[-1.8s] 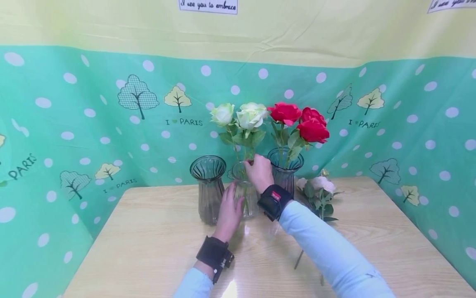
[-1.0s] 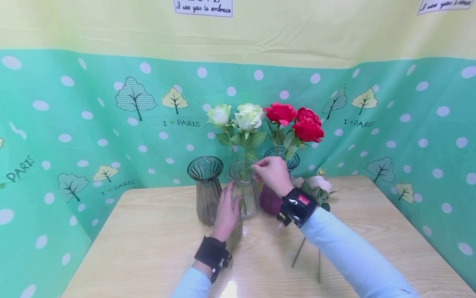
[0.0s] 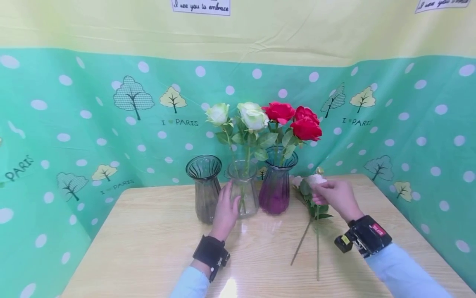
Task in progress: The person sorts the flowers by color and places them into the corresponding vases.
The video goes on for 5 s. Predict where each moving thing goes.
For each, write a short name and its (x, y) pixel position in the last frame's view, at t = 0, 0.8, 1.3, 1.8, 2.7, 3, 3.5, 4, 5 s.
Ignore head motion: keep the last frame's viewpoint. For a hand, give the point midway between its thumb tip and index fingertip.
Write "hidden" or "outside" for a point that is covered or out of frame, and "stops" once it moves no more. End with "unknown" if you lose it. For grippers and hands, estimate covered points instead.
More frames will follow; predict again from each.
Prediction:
single pale pink rose: (307, 205) (307, 205) (307, 205) (309, 207) (307, 206) (304, 204) (302, 204) (302, 207) (337, 184)
left hand: (233, 188) (224, 195) (202, 194) (198, 190) stops
right hand: (313, 189) (310, 214) (312, 216) (311, 214) (310, 215) (309, 217) (305, 213) (303, 212) (321, 188)

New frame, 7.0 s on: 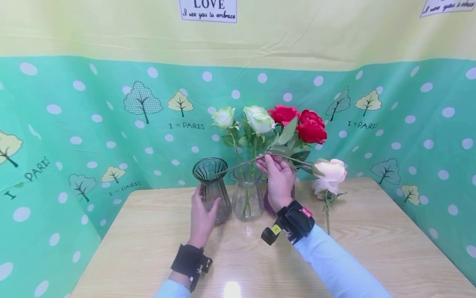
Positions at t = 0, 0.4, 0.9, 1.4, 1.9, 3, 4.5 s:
single pale pink rose: (280, 154) (267, 154) (256, 160) (255, 156) (250, 157) (231, 162) (230, 162)
right hand: (263, 155) (249, 155) (234, 163) (243, 156) (234, 160) (240, 167) (327, 214)

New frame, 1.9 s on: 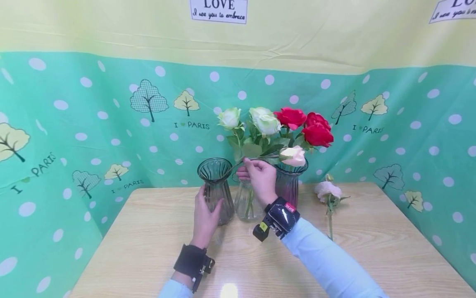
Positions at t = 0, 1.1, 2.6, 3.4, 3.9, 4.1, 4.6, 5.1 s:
single pale pink rose: (255, 158) (236, 163) stops
pink flower sprig with two blooms and a bud: (329, 209) (329, 209) (329, 209) (325, 210) (317, 216) (320, 215) (334, 197) (337, 181)
right hand: (240, 161) (246, 168) (331, 217) (324, 216) (317, 222) (318, 221) (326, 204) (328, 185)

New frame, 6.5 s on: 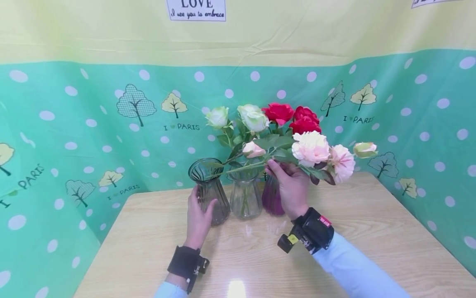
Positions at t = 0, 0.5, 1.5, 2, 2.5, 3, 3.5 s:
pink flower sprig with two blooms and a bud: (288, 160) (270, 160) (249, 158) (238, 160) (235, 160) (232, 161) (227, 163)
right hand: (267, 160) (249, 159) (225, 157) (225, 153) (218, 163) (220, 172) (217, 176)

